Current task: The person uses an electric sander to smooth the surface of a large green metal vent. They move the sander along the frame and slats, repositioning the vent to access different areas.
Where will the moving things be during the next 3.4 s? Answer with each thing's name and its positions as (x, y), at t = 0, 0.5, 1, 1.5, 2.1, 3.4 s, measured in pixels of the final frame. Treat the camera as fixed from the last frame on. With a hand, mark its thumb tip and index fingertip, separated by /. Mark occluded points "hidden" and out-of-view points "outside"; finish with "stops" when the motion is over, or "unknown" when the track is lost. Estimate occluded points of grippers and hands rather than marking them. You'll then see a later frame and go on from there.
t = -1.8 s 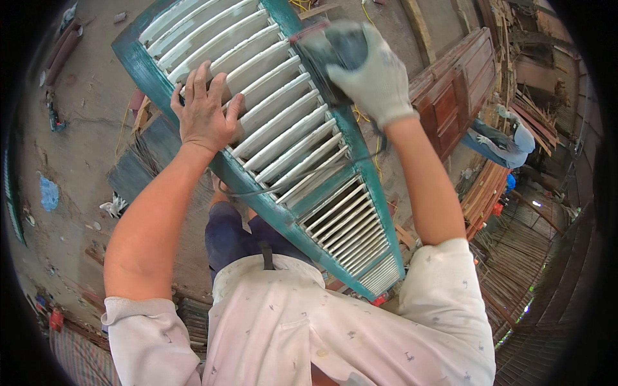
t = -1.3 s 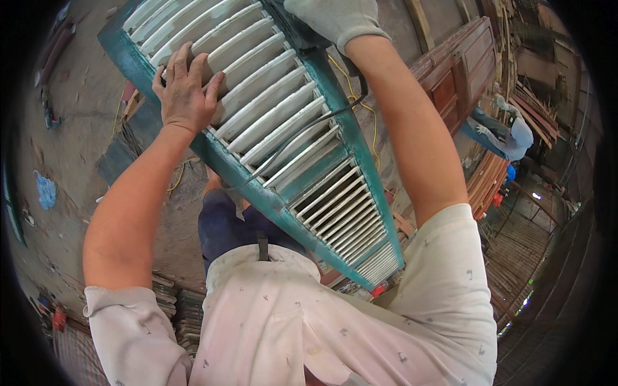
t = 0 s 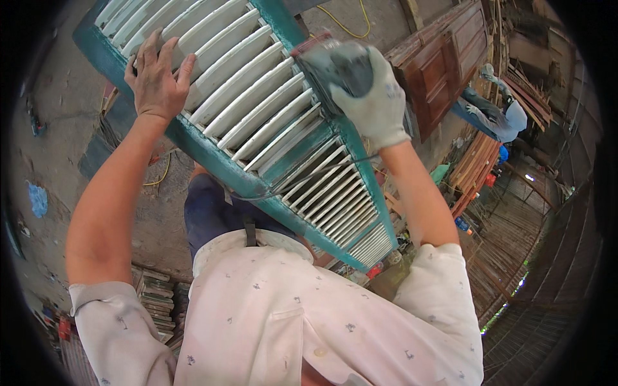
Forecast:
electric sander: (334, 70) (328, 54) (364, 119) (370, 124) (325, 46) outside
large green louvered vent with white slats: (270, 121) (270, 121) (258, 123) (258, 125) (251, 105) (251, 105)
left hand: (189, 57)/(175, 38) (185, 57)/(173, 35) (282, 46)/(294, 23) (298, 81)/(298, 47) (176, 56)/(157, 27) (185, 57)/(166, 35)
right hand: (335, 88)/(364, 47) (331, 68)/(357, 29) (365, 136)/(390, 105) (369, 143)/(394, 113) (326, 68)/(353, 27) outside

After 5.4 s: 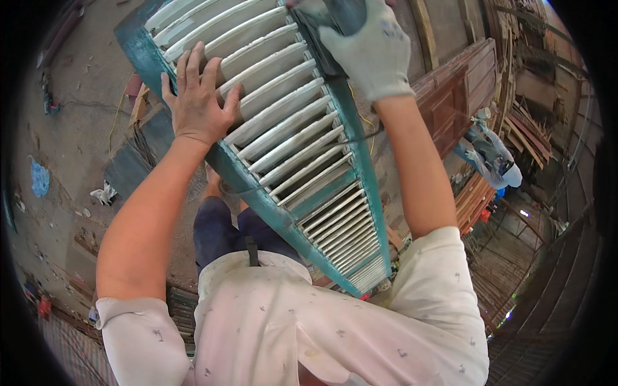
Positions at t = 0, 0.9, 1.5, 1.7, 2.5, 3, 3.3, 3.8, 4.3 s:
electric sander: (330, 23) (376, 186) (352, 215) (387, 184) outside outside outside (291, 207) (211, 168)
left hand: (236, 87)/(220, 59) (230, 83)/(217, 53) (295, 41)/(305, 10) (254, 26)/outside (209, 57)/(188, 21) (209, 59)/(187, 25) (213, 55)/(191, 19) (164, 123)/(162, 88) (214, 148)/(219, 135)
right hand: (330, 33)/outside (372, 202)/(406, 183) (348, 231)/(382, 215) (376, 202)/(411, 184) outside outside outside (286, 224)/(330, 199) (214, 187)/(225, 160)

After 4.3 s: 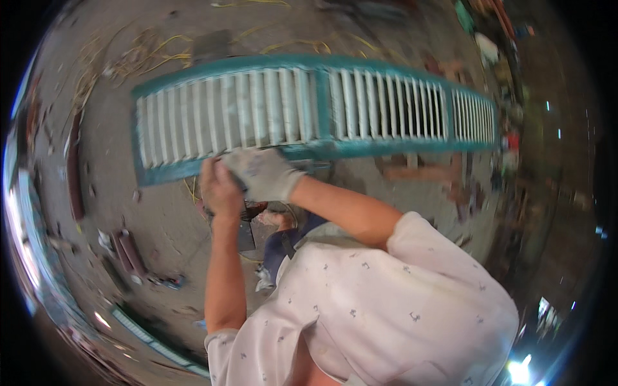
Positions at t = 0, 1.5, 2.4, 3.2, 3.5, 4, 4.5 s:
electric sander: (235, 174) (145, 186) (155, 183) (216, 175) (255, 169) (192, 179) (209, 176)
left hand: (223, 165)/(223, 158) (135, 188)/(135, 179) (139, 185)/(139, 176) (203, 178)/(198, 167) (245, 172)/(235, 164) (174, 179)/(173, 170) (192, 174)/(190, 166)
right hand: (246, 180)/(232, 162) (165, 191)/(164, 178) (183, 194)/(177, 179) (245, 189)/(244, 177) (279, 185)/(281, 172) (220, 193)/(223, 183) (237, 188)/(239, 181)

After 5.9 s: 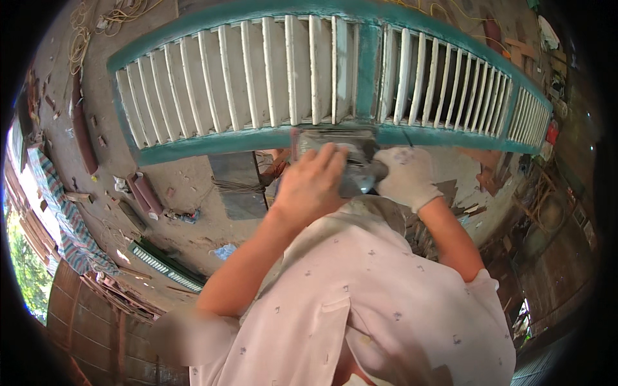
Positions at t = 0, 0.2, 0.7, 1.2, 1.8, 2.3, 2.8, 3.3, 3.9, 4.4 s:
electric sander: (346, 162) (305, 167) (334, 169) (298, 164) (260, 161) (146, 178) (191, 166) (136, 178) (292, 157) (145, 178)
left hand: (343, 195)/(341, 149) (307, 195)/(297, 150) (339, 194)/(321, 157) (298, 194)/(292, 151) (255, 191)/(242, 151) (151, 199)/(135, 165) (186, 194)/(171, 155) (145, 199)/(128, 164) (279, 183)/(267, 155) (153, 196)/(135, 166)
right hand: (378, 178)/(377, 167) (344, 180)/(344, 167) (370, 168)/(369, 160) (336, 175)/(338, 166) (287, 177)/(292, 157) (168, 186)/(166, 170) (218, 172)/(216, 157) (160, 176)/(163, 172) (313, 171)/(318, 157) (170, 177)/(172, 168)

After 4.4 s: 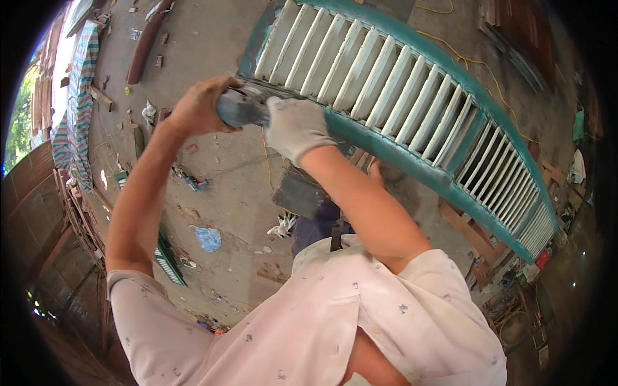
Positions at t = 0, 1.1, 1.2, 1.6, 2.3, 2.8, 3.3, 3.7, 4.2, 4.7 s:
electric sander: (247, 106) (225, 90) (225, 95) (267, 109) (242, 101) (253, 110) (258, 119) (264, 113) (260, 116) (244, 99)
left hand: (242, 129)/(245, 88) (218, 119)/(220, 80) (218, 123)/(220, 82) (251, 78)/(247, 73) (221, 89)/(223, 88) (226, 93)/(229, 96) (228, 99)/(230, 103) (235, 92)/(238, 95) (230, 94)/(234, 100) (220, 83)/(221, 88)
right hand: (278, 124)/(282, 118) (245, 110)/(254, 96) (240, 115)/(248, 96) (270, 126)/(281, 100) (263, 123)/(270, 113) (276, 127)/(280, 121) (283, 139)/(284, 130) (281, 137)/(288, 122) (278, 140)/(286, 124) (264, 126)/(271, 110)

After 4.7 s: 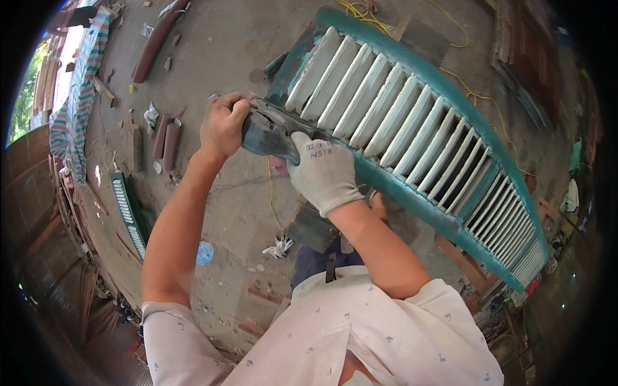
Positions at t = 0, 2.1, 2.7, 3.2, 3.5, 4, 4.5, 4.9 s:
electric sander: (272, 131) (298, 139) (422, 223) (379, 196) (313, 182) (336, 183) (423, 233) (297, 166)
large green louvered vent with white slats: (425, 143) (425, 143) (438, 142) (437, 159) stops
left hand: (248, 110)/(246, 113) (258, 100)/(269, 96) (285, 97)/(305, 104) (265, 139)/(268, 137) (293, 156)/(289, 142) (322, 163)/(311, 158) (428, 224)/(419, 220) (273, 149)/(270, 141)
right hand: (291, 163)/(299, 146) (315, 161)/(329, 141) (421, 257)/(428, 246) (402, 231)/(411, 212) (335, 189)/(342, 173) (352, 209)/(358, 197) (429, 252)/(435, 242) (328, 190)/(331, 184)

